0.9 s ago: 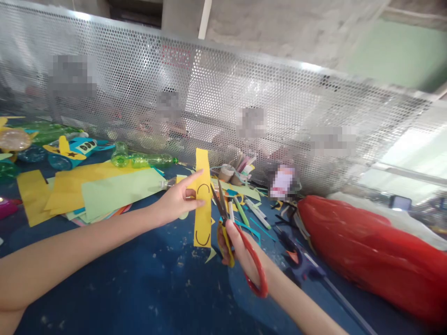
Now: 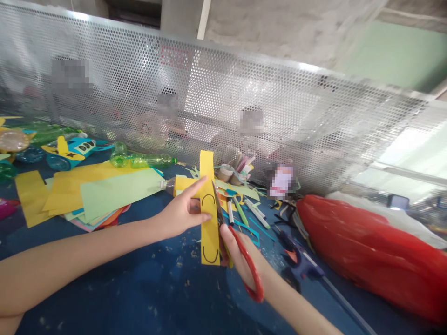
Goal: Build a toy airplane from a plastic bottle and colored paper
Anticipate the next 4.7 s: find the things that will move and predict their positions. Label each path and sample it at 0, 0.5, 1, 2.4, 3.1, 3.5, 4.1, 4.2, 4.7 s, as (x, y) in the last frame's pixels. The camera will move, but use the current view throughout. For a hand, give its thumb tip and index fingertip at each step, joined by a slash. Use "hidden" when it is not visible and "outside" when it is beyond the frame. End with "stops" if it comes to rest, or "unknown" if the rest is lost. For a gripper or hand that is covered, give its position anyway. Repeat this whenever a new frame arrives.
yellow paper strip with drawn curves: (209, 210) (209, 210) (206, 207) (194, 209) (205, 201) (205, 198) (187, 196) (185, 197) (188, 204)
red and yellow handled scissors: (230, 235) (230, 236) (228, 232) (227, 232) (231, 231) (231, 234) (225, 248) stops
left hand: (211, 217)/(205, 178) (212, 217)/(205, 178) (208, 216)/(207, 177) (194, 216)/(207, 182) (198, 195)/(196, 183) (218, 226)/(220, 232) (196, 196)/(201, 214) (197, 196)/(199, 216) (205, 201)/(200, 223)
right hand: (220, 223)/(222, 257) (221, 223)/(223, 253) (220, 222)/(225, 248) (215, 226)/(232, 250) (225, 214)/(232, 244) (228, 219)/(229, 251) (223, 238)/(217, 270) (224, 239)/(213, 267) unknown

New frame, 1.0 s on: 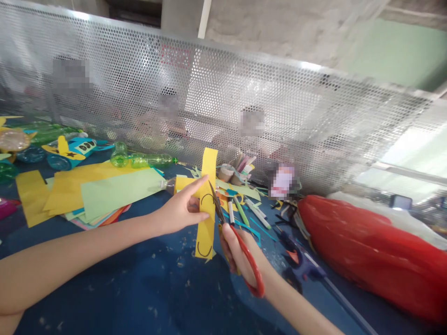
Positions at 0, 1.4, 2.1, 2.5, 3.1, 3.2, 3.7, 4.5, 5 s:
yellow paper strip with drawn curves: (207, 207) (195, 209) (205, 201) (205, 198) (187, 196) (186, 197) (189, 204) (190, 204) (189, 195)
red and yellow handled scissors: (229, 233) (227, 233) (232, 231) (232, 235) (226, 249) (224, 248) (226, 247) (228, 245) (227, 241)
left hand: (208, 216)/(207, 177) (194, 216)/(208, 182) (198, 195)/(197, 183) (219, 227)/(220, 233) (196, 196)/(201, 214) (197, 196)/(200, 216) (205, 201)/(201, 224) (206, 202)/(202, 221) (204, 202)/(202, 216)
right hand: (221, 222)/(225, 248) (216, 226)/(233, 251) (226, 214)/(232, 244) (228, 219)/(229, 252) (223, 238)/(218, 271) (224, 239)/(213, 268) unknown

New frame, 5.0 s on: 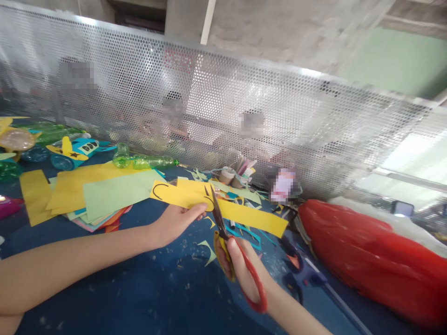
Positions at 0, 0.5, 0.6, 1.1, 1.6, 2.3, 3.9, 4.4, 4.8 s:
yellow paper strip with drawn curves: (190, 197) (188, 194) (188, 193) (188, 189) (188, 184) (190, 181) (198, 189) (200, 192) (205, 202)
red and yellow handled scissors: (228, 244) (227, 243) (227, 243) (226, 242) (226, 241) hidden (225, 246) (227, 247) (239, 230)
left hand: (205, 204)/(203, 218) (204, 204)/(202, 214) (204, 204)/(203, 211) (203, 202)/(203, 209) (202, 199)/(204, 206) (200, 196)/(203, 202) (208, 208)/(211, 215) (211, 210)/(213, 219) (212, 215)/(212, 227)

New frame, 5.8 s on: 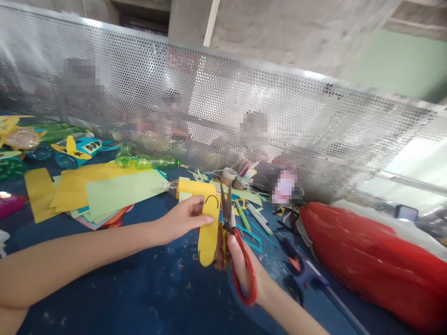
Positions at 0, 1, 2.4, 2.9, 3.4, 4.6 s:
yellow paper strip with drawn curves: (209, 230) (203, 230) (208, 232) (201, 229) (195, 224) (203, 215)
left hand: (216, 216)/(218, 211) (212, 207)/(210, 210) (211, 208)/(216, 208) (210, 206)/(212, 210) (208, 203)/(209, 210) (210, 217)/(218, 210)
right hand: (225, 235)/(220, 257) (220, 246)/(219, 262) (224, 242)/(224, 264) (225, 241)/(226, 264) unknown

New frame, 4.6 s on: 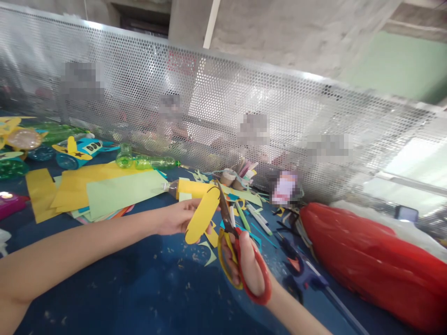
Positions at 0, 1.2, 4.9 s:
yellow paper strip with drawn curves: (203, 215) (184, 201) (189, 183)
left hand: (210, 217)/(218, 210) (203, 199)/(204, 204) (202, 193)/(202, 199)
right hand: (238, 228)/(228, 255) (225, 243)/(215, 265) unknown

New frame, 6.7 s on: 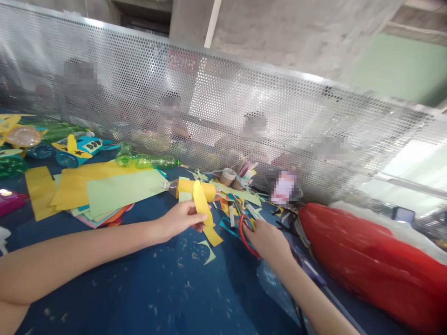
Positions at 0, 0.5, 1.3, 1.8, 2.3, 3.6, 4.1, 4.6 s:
yellow paper strip with drawn curves: (202, 203) (205, 222) (213, 230) (214, 231) (215, 231) (212, 223) stops
left hand: (210, 216)/(211, 214) (213, 232)/(213, 222) (214, 239)/(214, 242) (212, 239)/(212, 244) (213, 237)/(209, 245) (212, 232)/(210, 242) (210, 235)/(208, 241) (210, 230)/(205, 234)
right hand: (243, 221)/(252, 233) (217, 238)/(210, 229) (216, 230)/(221, 237) (219, 227)/(219, 231) (220, 229)/(220, 233) (210, 235)/(217, 243) (210, 236)/(216, 244) (214, 231)/(214, 235)

